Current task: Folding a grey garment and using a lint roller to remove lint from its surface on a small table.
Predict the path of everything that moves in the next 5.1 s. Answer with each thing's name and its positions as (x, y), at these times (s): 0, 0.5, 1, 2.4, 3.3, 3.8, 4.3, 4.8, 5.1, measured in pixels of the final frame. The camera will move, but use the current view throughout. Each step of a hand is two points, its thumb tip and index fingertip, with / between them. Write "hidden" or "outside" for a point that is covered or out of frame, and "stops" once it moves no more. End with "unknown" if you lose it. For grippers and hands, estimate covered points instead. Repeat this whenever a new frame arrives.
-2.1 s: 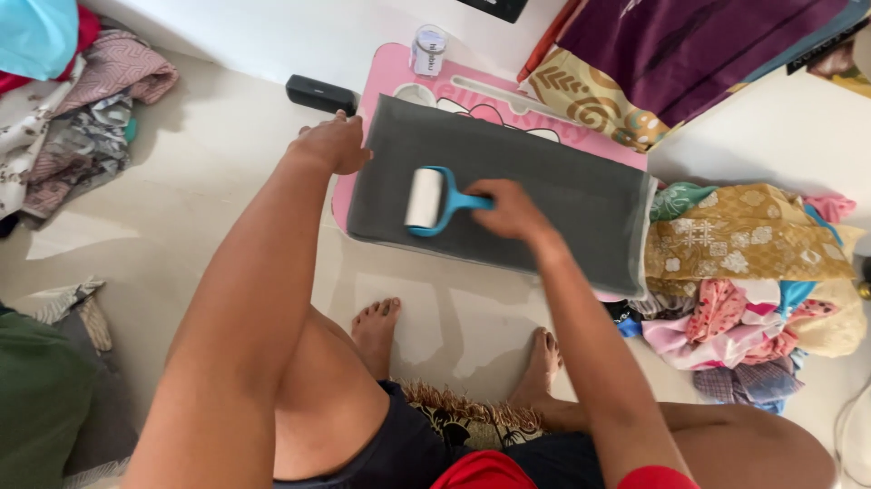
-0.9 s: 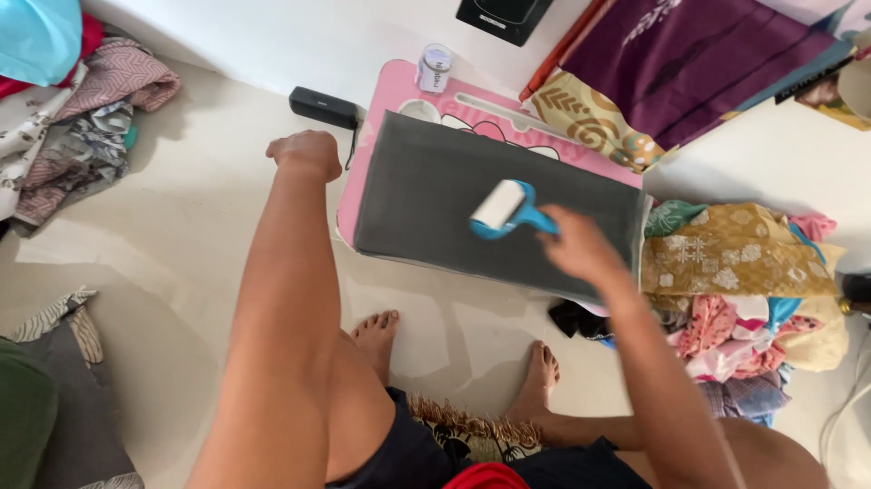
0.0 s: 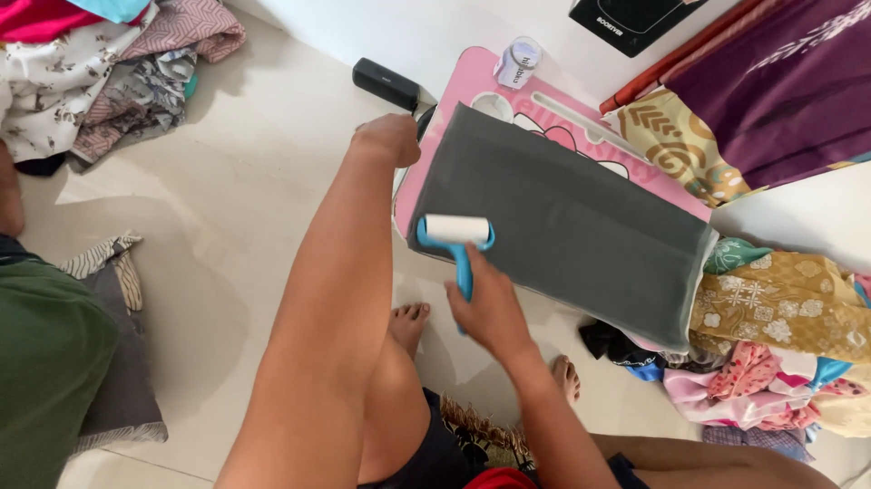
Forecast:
blue and white lint roller: (457, 242) (457, 130) (454, 260) (573, 194) (656, 261) (504, 220) (703, 313) (541, 161) (657, 225)
left hand: (406, 145)/(402, 147) (402, 144)/(401, 137) (426, 148)/(424, 123) (452, 172)/(455, 139) (441, 172)/(455, 131) (442, 177)/(448, 123) (442, 182)/(451, 109) (477, 205)/(478, 132) (473, 207)/(475, 135)
right hand: (450, 284)/(470, 245) (445, 159)/(468, 134) (466, 297)/(474, 256) (611, 215)/(606, 190) (691, 285)/(690, 263) (542, 243)/(534, 220) (741, 337)/(736, 319) (580, 184)/(576, 164) (692, 249)/(689, 232)

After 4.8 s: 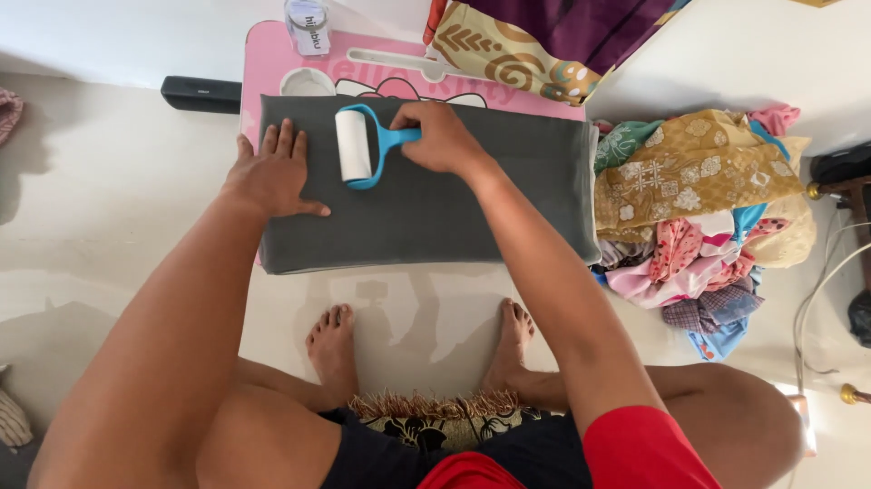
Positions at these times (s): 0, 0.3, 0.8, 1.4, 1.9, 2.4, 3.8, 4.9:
blue and white lint roller: (365, 144) (518, 156) (451, 129) (565, 138) (457, 179) (571, 223) (283, 204) (362, 136)
left hand: (329, 211)/(299, 135) (330, 213)/(301, 139) (329, 214)/(304, 138) (327, 216)/(301, 137) (317, 222)/(301, 132) (310, 226)/(296, 138) (246, 153)/(214, 125) (318, 165)/(298, 127)
right hand: (415, 151)/(401, 133) (558, 168)/(550, 152) (491, 141)/(483, 117) (597, 155)/(594, 135) (498, 195)/(492, 171) (602, 240)/(601, 221) (329, 214)/(321, 196) (405, 143)/(394, 121)

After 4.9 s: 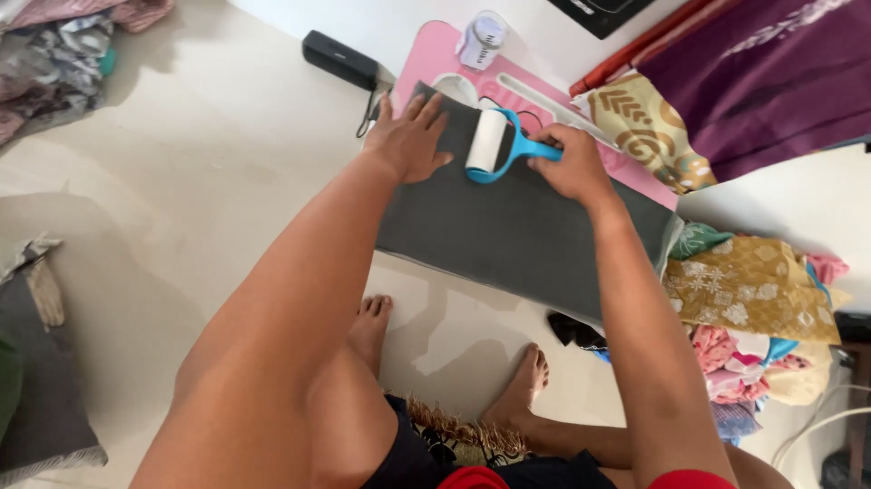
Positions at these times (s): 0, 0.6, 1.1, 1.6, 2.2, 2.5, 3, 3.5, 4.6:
blue and white lint roller: (498, 145) (686, 242) (546, 187) (659, 267) (651, 294) (750, 325) outside outside outside
folded grey garment: (524, 213) (524, 213) (524, 213) (524, 213) (524, 213) (524, 213) (524, 213) (524, 213) (541, 209)
left hand: (445, 156)/(438, 114) (419, 184)/(428, 118) (400, 205)/(423, 113) (399, 204)/(437, 111) (372, 194)/(411, 98) (368, 191)/(401, 94) (421, 175)/(403, 79) (426, 267)/(488, 182) (408, 214)/(436, 188)
right hand: (535, 167)/(534, 144) (709, 260)/(711, 244) (568, 209)/(565, 188) (672, 287)/(676, 269) (653, 302)/(648, 282) (745, 330)/(745, 311) outside outside (606, 311)/(622, 283)

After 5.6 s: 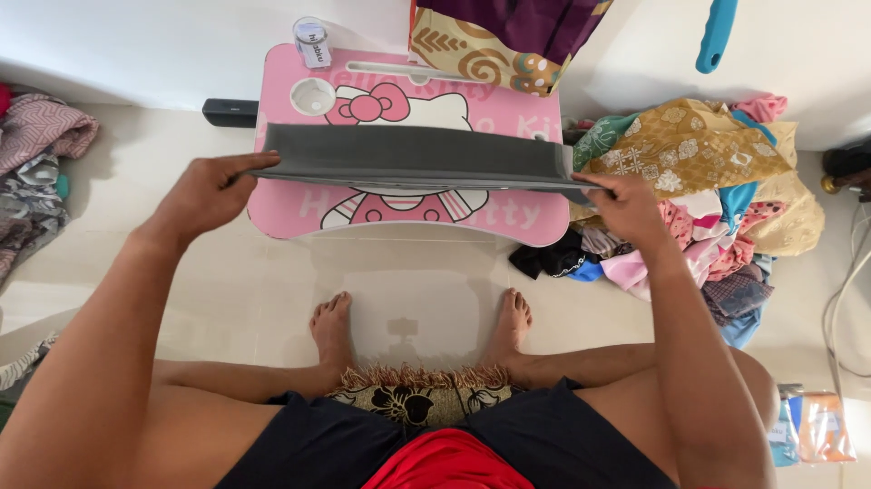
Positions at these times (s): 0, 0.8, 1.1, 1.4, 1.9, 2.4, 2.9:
folded grey garment: (414, 158) (398, 180) (396, 183) (395, 187) (400, 176) stops
left hand: (246, 184)/(271, 165) (215, 65)/(218, 75) (252, 86)/(249, 94) (264, 95)/(232, 88) (254, 182)/(218, 154) (246, 207)/(223, 184) (246, 201)/(228, 186)
right hand: (591, 196)/(576, 180) (569, 115)/(568, 103) (535, 102)/(539, 104) (494, 113)/(499, 98) (363, 176)/(383, 145) (356, 161)/(381, 130) (291, 141)/(306, 130)

